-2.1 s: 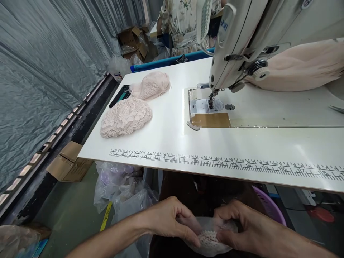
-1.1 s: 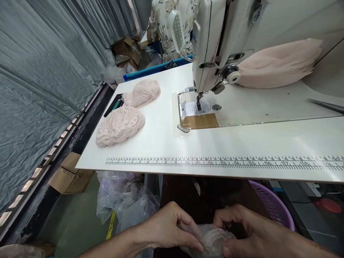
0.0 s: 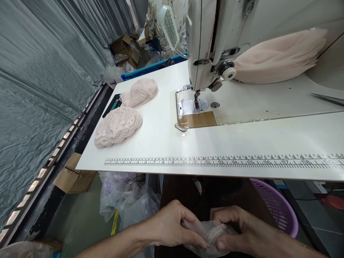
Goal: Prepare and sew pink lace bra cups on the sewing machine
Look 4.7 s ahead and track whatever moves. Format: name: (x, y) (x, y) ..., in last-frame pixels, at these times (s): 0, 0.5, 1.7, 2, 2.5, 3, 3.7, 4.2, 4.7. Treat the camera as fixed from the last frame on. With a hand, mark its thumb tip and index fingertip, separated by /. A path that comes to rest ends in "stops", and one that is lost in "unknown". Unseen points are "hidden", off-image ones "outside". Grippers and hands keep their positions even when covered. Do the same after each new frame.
left hand: (213, 251)/(209, 240) (214, 247)/(211, 240) (206, 250)/(210, 241) outside/(214, 249) outside/(211, 246) outside/(209, 244) (208, 242)/(209, 239) (201, 233)/(206, 231) (202, 243)/(204, 233)
right hand: (215, 247)/(226, 244) (214, 244)/(226, 239) (214, 251)/(225, 243) (207, 242)/(225, 239) (215, 249)/(226, 252) (217, 245)/(228, 251) (213, 237)/(222, 246) stops

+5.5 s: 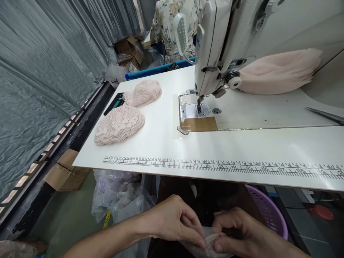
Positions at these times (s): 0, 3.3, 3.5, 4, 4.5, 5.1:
left hand: (214, 255)/(204, 242) (216, 252)/(208, 239) (210, 238)/(204, 233) (201, 243)/(200, 235) (194, 241)/(202, 232) (195, 250)/(206, 227)

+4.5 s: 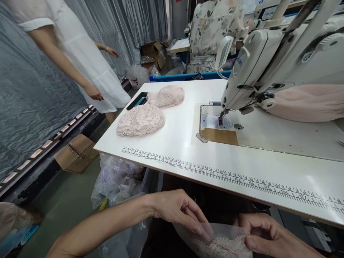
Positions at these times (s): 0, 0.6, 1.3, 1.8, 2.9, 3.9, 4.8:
pink lace bra cup with sheer mesh lining: (221, 243) (223, 243) (223, 243) (224, 246) (223, 241) (219, 238) (210, 232)
left hand: (208, 238)/(213, 234) (208, 246)/(216, 231) (211, 242)/(215, 234) outside/(219, 242) (225, 257)/(214, 241) (220, 242)/(214, 242) (219, 222)/(213, 226)
right hand: (244, 237)/(248, 249) (240, 234)/(249, 248) (239, 236)/(247, 247) (239, 241)/(247, 251) (234, 233)/(244, 244) (228, 228)/(234, 242) (223, 227)/(225, 229)

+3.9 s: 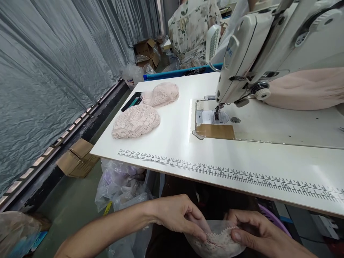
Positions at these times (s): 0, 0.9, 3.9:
pink lace bra cup with sheer mesh lining: (219, 239) (210, 233) (266, 246)
left hand: (218, 245)/(214, 244) (218, 222)/(214, 226) (277, 231)/(259, 231)
right hand: (227, 228)/(236, 242) (224, 227)/(226, 228) (288, 248)/(271, 247)

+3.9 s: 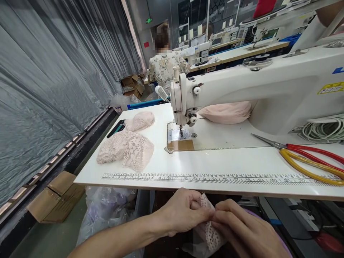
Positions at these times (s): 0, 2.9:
pink lace bra cup with sheer mesh lining: (209, 228) (195, 150)
left hand: (214, 214)/(206, 218) (186, 151)/(178, 155)
right hand: (218, 223)/(212, 227) (206, 139)/(211, 142)

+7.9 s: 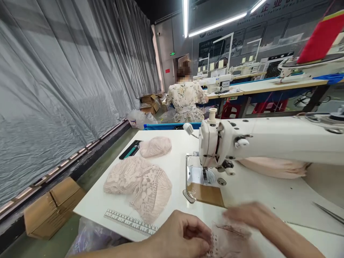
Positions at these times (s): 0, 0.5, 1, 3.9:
pink lace bra cup with sheer mesh lining: (230, 240) outside outside outside
left hand: (209, 248)/(210, 242) outside outside unknown

